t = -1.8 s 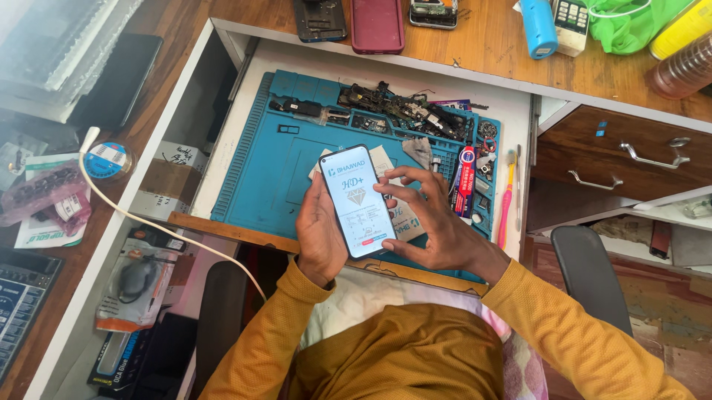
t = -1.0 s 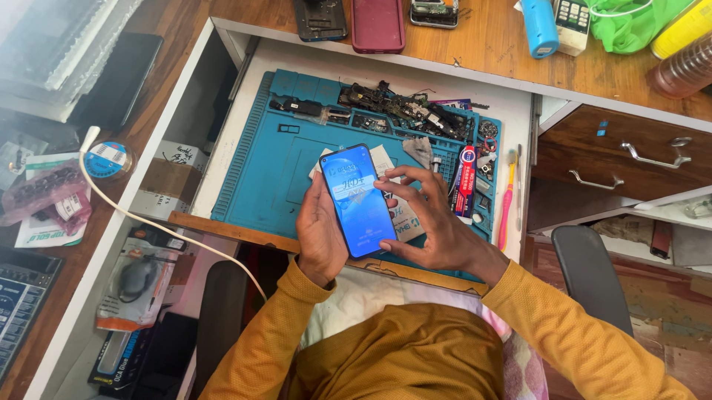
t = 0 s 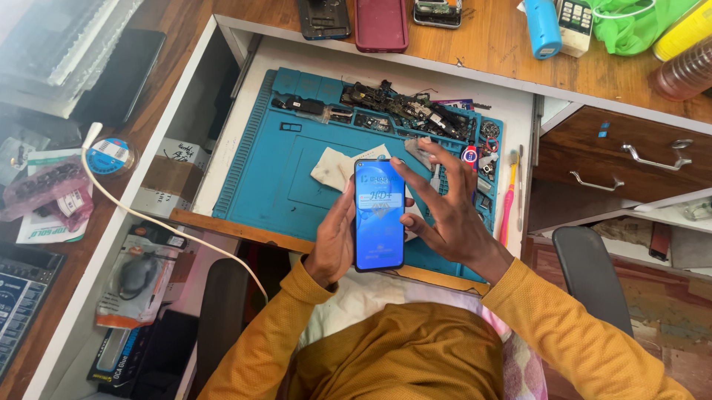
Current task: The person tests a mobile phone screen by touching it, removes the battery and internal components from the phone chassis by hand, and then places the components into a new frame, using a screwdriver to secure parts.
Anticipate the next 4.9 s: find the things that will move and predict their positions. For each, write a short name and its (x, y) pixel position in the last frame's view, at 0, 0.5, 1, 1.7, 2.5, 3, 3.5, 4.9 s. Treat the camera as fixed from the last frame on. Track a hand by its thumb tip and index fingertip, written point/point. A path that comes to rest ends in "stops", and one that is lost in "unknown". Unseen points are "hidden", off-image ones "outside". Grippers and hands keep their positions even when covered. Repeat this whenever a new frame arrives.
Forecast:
phone chassis frame: (379, 214) (387, 222) (387, 222) (381, 216) (373, 210) (367, 205) (347, 210) (364, 235)
phone display panel: (379, 214) (387, 222) (387, 222) (381, 216) (373, 210) (367, 205) (343, 210) hidden
left hand: (345, 182)/(384, 169) (355, 188)/(396, 178) (352, 187)/(394, 178) (340, 180)/(386, 170) (336, 176)/(380, 163) (338, 177)/(368, 159) (294, 171)/(363, 160) (345, 193)/(395, 167)
right hand: (401, 220)/(395, 165) (409, 217)/(393, 172) (408, 220)/(391, 178) (403, 235)/(389, 212) (418, 221)/(414, 200) (402, 212)/(406, 169) (397, 226)/(392, 209) (386, 222)/(393, 209)

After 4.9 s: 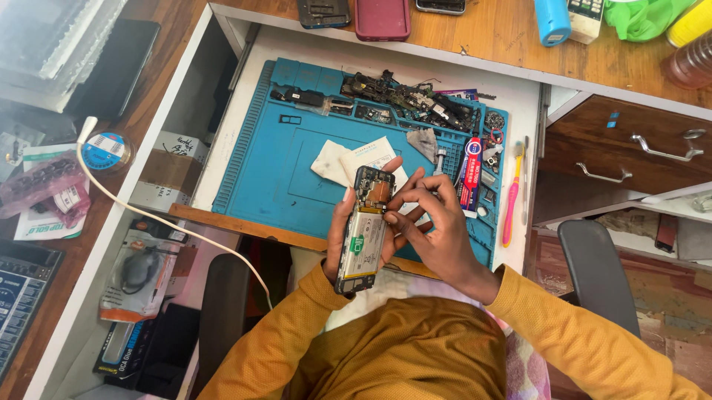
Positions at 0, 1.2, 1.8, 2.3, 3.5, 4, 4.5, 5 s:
left hand: (344, 187)/(396, 159) (352, 187)/(401, 165) (354, 189)/(402, 166) (356, 189)/(403, 168) (339, 205)/(363, 157) (344, 200)/(375, 160) (332, 197)/(361, 159) (343, 194)/(374, 160)
right hand: (387, 216)/(394, 203) (399, 217)/(395, 200) (400, 217)/(396, 201) (406, 218)/(399, 202) (366, 257)/(372, 239) (390, 247)/(376, 235) (364, 264)/(367, 248) (366, 252)/(375, 239)

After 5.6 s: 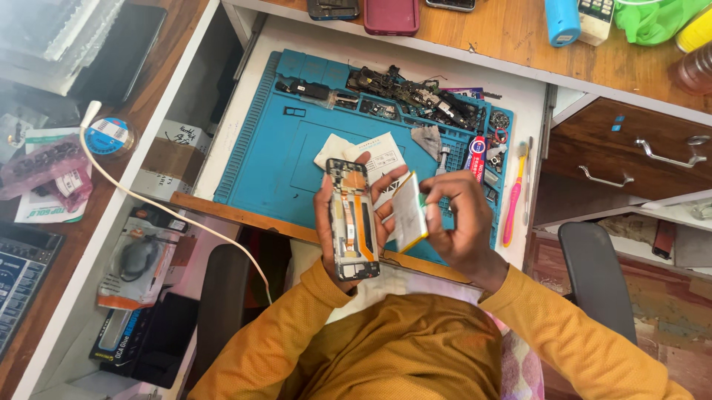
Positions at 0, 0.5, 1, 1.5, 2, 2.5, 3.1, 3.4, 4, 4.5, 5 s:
phone chassis frame: (353, 219) (322, 205) (323, 204) (324, 205) (328, 206) (336, 209) (371, 233) (380, 239) (381, 240) stops
phone battery with green tab: (408, 212) (394, 181) (398, 180) (404, 173) (409, 174) stops
left hand: (321, 176)/(371, 152) (285, 166)/(331, 136) (287, 163)/(334, 138) (288, 164)/(336, 140) (294, 164)/(341, 142) (305, 166)/(352, 142) (355, 192)/(396, 163) (367, 196)/(412, 172) (380, 199)/(419, 179) (393, 200)/(432, 187) (391, 205)/(425, 201)
right hand: (428, 203)/(434, 195) (398, 197)/(400, 186) (392, 206)/(389, 188) (404, 204)/(403, 162) (407, 203)/(407, 176) (412, 200)/(413, 187) (392, 220)/(399, 209) (390, 223)/(399, 210) (405, 225)/(401, 217) (417, 221)/(406, 227) (417, 222)/(408, 223)

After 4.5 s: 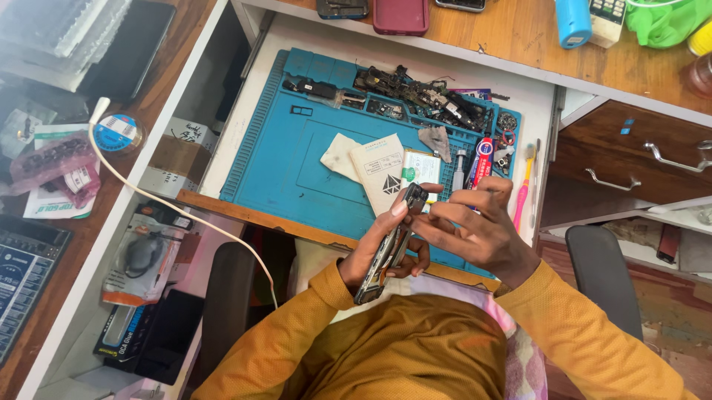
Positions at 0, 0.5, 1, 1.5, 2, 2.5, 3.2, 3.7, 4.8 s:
phone chassis frame: (390, 244) (389, 245) (361, 222) (350, 212) (360, 206) (361, 204) (376, 175) (434, 130) (420, 141)
phone display panel: hidden hidden hidden hidden (350, 216) (350, 216) (355, 213) (359, 215) (337, 206)
left hand: (401, 201)/(439, 188) (398, 206)/(431, 202) (335, 178)/(368, 142) (320, 181)/(321, 146) (326, 178)/(340, 140) (327, 175)/(340, 145) (337, 169)/(346, 140) (345, 172)/(366, 149) (311, 162)/(327, 142)
right hand: (423, 222)/(413, 228) (423, 223)/(415, 223) (405, 230)/(419, 205) (371, 274)/(372, 246) (386, 259)/(381, 223) (392, 255)/(386, 215) (401, 236)/(401, 192) (443, 197)/(449, 161) (456, 185)/(440, 161)

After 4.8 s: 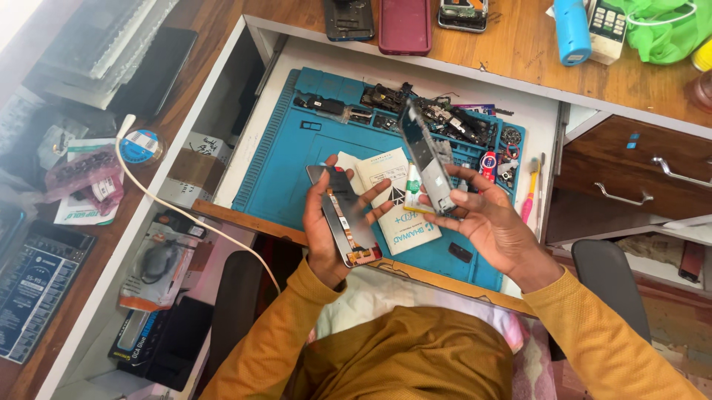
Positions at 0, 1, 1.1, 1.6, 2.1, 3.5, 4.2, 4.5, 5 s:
phone chassis frame: (425, 153) (413, 168) (428, 153) (437, 146) (435, 147) (432, 155) (382, 207) (369, 207) (356, 214)
phone display panel: (345, 216) (345, 212) (341, 207) (303, 185) (327, 171) (342, 171) (324, 159) stops
white printed paper sleeve: (396, 201) (392, 190) (389, 192) (342, 170) (351, 172) (339, 146) stops
left hand: (320, 175)/(336, 155) (330, 168)/(368, 156) (324, 165)/(360, 154) (277, 147)/(308, 124) (324, 137)/(318, 130) (339, 152)/(314, 120) (353, 166)/(360, 136) (336, 167)/(353, 145) (317, 164)/(346, 145)
right hand: (460, 196)/(445, 172) (454, 199)/(439, 184) (473, 187)/(448, 179) (489, 175)/(445, 171) (490, 177)/(439, 171) (473, 180)/(433, 177) (434, 210)/(388, 219) (468, 180)/(478, 165) (466, 251)/(475, 232)

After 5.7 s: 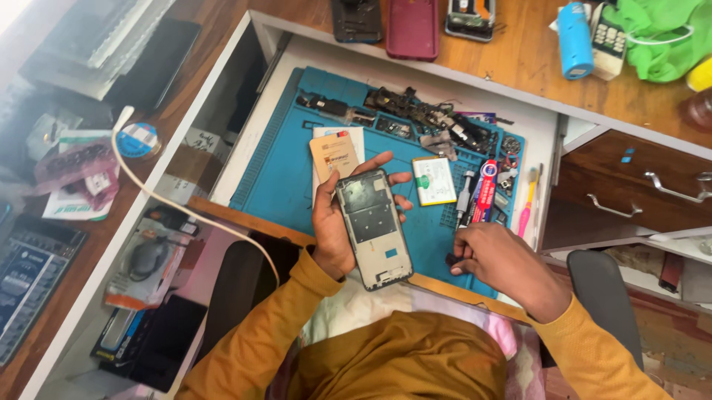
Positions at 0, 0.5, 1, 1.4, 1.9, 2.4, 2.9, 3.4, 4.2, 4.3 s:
phone chassis frame: (374, 229) (364, 225) (377, 225) (380, 229) (412, 209) (415, 222) (413, 222) (401, 224) (395, 222) (395, 221)
small dark razor blade: (453, 260) (446, 234) (469, 193) (484, 183) (474, 193) (463, 195) (471, 187) (407, 217) (391, 220) (391, 219)
left hand: (331, 169)/(390, 155) (320, 168)/(370, 151) (329, 178)/(360, 164) (325, 175)/(362, 168) (400, 207)/(375, 167) (427, 244)/(413, 185) (425, 242)/(410, 183) (433, 260)/(409, 174) (426, 250)/(408, 178) (427, 250)/(407, 178)
right hand: (457, 269)/(464, 256) (447, 244)/(455, 238) (475, 202)/(465, 190) (487, 191)/(474, 196) (477, 197)/(463, 194) (472, 195)/(476, 198) (475, 189)/(462, 201) (418, 228)/(414, 207) (399, 232)/(394, 214) (400, 232)/(395, 214)

